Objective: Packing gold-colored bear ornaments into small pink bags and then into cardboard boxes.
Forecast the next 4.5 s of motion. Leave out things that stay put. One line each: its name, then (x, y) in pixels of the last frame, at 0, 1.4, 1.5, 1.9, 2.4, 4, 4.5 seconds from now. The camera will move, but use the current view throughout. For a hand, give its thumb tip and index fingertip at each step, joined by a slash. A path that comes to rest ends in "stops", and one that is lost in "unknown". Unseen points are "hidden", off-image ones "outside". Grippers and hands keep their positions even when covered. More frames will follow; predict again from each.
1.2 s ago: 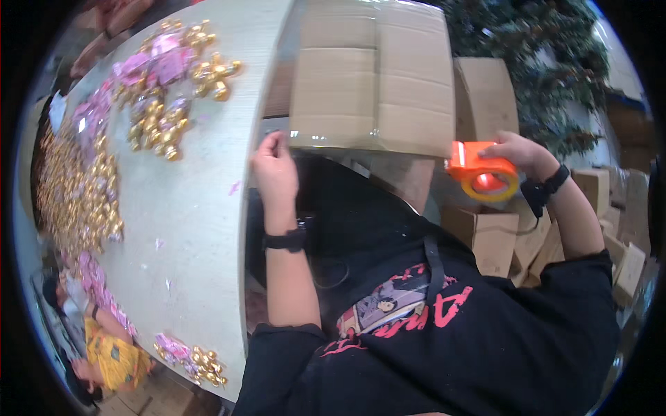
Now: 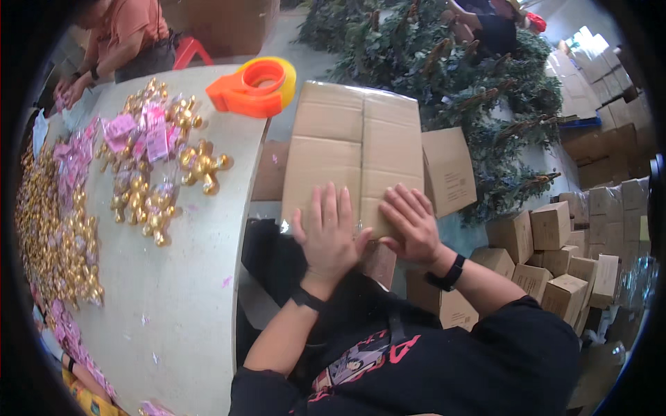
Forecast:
orange tape dispenser with yellow tape roll: (253, 88) (253, 88) (253, 88) (253, 88) (253, 88) (253, 88) (273, 83)
taped brown cardboard box: (356, 158) (356, 158) (356, 158) (352, 157) (349, 160) (374, 166) (373, 167)
left hand: (367, 225)/(335, 192) (300, 213)/(269, 188) (276, 200)/(259, 183) (292, 204)/(267, 201) (301, 204)/(276, 198) (318, 215)/(296, 198) (271, 106)/(274, 79)
right hand: (381, 239)/(386, 203) (388, 218)/(398, 190) (395, 209)/(423, 179) (392, 188)/(381, 188) (395, 187)/(385, 185) (415, 204)/(407, 201) (414, 215)/(408, 210)

